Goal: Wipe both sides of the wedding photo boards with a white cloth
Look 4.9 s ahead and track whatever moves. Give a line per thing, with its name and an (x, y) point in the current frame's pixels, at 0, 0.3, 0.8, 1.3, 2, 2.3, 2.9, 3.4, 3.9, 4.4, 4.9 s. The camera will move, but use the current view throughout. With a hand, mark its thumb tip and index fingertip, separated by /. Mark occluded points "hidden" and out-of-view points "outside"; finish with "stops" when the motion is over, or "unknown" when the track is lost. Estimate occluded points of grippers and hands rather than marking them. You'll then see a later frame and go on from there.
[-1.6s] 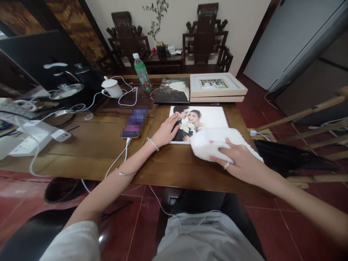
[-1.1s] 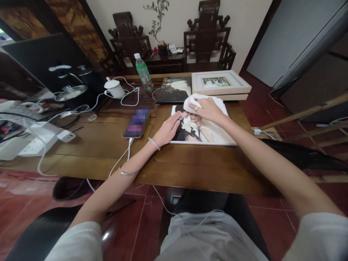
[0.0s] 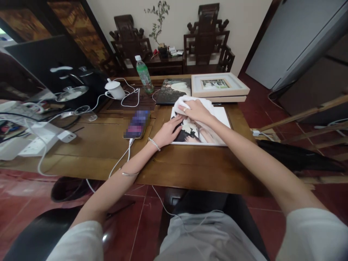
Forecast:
white cloth: (192, 107) (198, 107) (205, 141) (223, 125) (192, 117) (235, 69) (258, 112) (290, 108) (290, 116) (234, 116) (230, 131)
white wedding photo board with yellow stand: (200, 126) (200, 126) (200, 126) (198, 126) (204, 125) (210, 96) (213, 109) (199, 120) (197, 124) (197, 126) (198, 128)
left hand: (183, 127)/(186, 119) (183, 127)/(186, 119) (177, 122)/(183, 115) (178, 118)/(181, 110) (149, 112)/(152, 98) (181, 118)/(185, 119) (177, 116)/(182, 116) (171, 115)/(174, 117) (173, 116)/(175, 118) (176, 118)/(175, 123) (175, 125)/(166, 132)
right hand: (179, 106)/(181, 112) (187, 108)/(189, 114) (197, 154)/(192, 155) (206, 130)/(203, 129) (186, 135)/(177, 134) (216, 105)/(218, 100) (302, 93)/(273, 90) (316, 88)/(313, 84) (311, 86)/(322, 96) (239, 126)/(235, 132) (226, 147)/(217, 148)

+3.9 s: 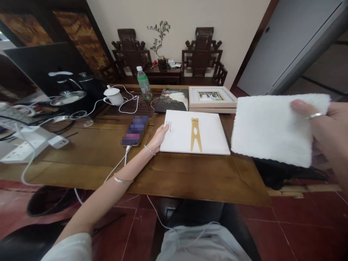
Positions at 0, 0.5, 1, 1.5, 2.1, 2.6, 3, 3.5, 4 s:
white cloth: (276, 129) (228, 126) (224, 140) (226, 137) (220, 130) (222, 140) (218, 128) (222, 139) (219, 131)
left hand: (171, 124)/(173, 126) (173, 126)/(173, 131) (173, 133)/(163, 140) (182, 140)/(179, 132) (176, 136)/(179, 128) (175, 134)/(176, 127) stops
right hand: (291, 104)/(301, 113) (233, 136)/(229, 141) (221, 155)/(213, 156) (218, 152)/(214, 152) (218, 143)/(208, 143) (221, 154)/(210, 155) (215, 139)/(206, 140) (220, 151)/(211, 152) (218, 142)/(209, 144)

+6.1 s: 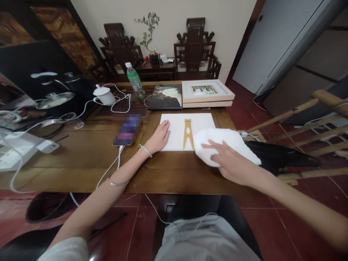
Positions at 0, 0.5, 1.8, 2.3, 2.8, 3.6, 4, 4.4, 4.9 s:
white cloth: (224, 147) (211, 115) (197, 140) (194, 119) (198, 146) (184, 140) (194, 119) (181, 111) (220, 124)
left hand: (169, 131)/(171, 124) (169, 131)/(170, 123) (170, 131)/(172, 123) (169, 131)/(172, 123) (169, 131)/(171, 123) (160, 118)/(166, 117) (170, 131)/(172, 124) stops
right hand: (225, 164)/(211, 166) (206, 121)/(200, 123) (192, 155)/(180, 156) (187, 125)/(178, 125) (189, 160)/(180, 163) (179, 153)/(173, 158) (181, 123)/(178, 123) (169, 113)/(167, 111) (219, 131)/(215, 135)

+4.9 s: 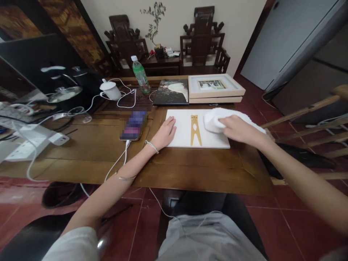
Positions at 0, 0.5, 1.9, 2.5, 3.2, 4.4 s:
white cloth: (228, 121) (222, 123) (223, 120) (222, 120) (231, 142) (222, 121)
right hand: (227, 128)/(222, 132) (221, 128)/(218, 131) (220, 129)/(218, 130) (220, 128)/(219, 128) (232, 154)/(226, 159) (219, 129)/(219, 129)

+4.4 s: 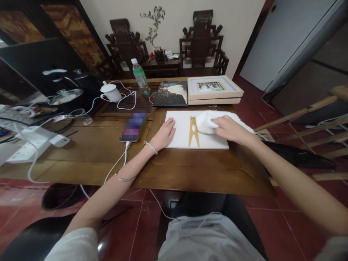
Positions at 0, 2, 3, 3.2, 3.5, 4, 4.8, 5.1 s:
white cloth: (221, 123) (221, 122) (219, 123) (213, 111) (218, 119) (220, 129) (205, 146) (200, 118)
right hand: (218, 130)/(218, 130) (219, 128)/(218, 129) (218, 128)/(217, 129) (214, 113)/(211, 114) (218, 121)/(216, 122) (221, 131)/(219, 131) (201, 159)/(191, 162) (193, 125)/(187, 126)

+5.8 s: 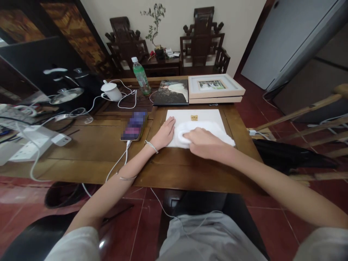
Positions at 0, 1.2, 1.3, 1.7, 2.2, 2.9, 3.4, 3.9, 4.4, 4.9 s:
white cloth: (202, 134) (194, 115) (189, 120) (200, 123) (185, 108) (233, 141) (218, 108) (232, 143) (216, 108) (233, 144)
left hand: (174, 127)/(178, 120) (170, 118)/(174, 114) (165, 115)/(172, 111) (174, 124)/(177, 118) (174, 127)/(178, 121) stops
right hand: (193, 143)/(187, 145) (183, 122)/(178, 123) (181, 129)/(176, 131) (192, 126)/(188, 129) (174, 109)/(171, 107) (234, 151)/(232, 154) (214, 111)/(211, 114) (232, 153)/(229, 155) (213, 109)/(209, 112) (233, 153)/(229, 158)

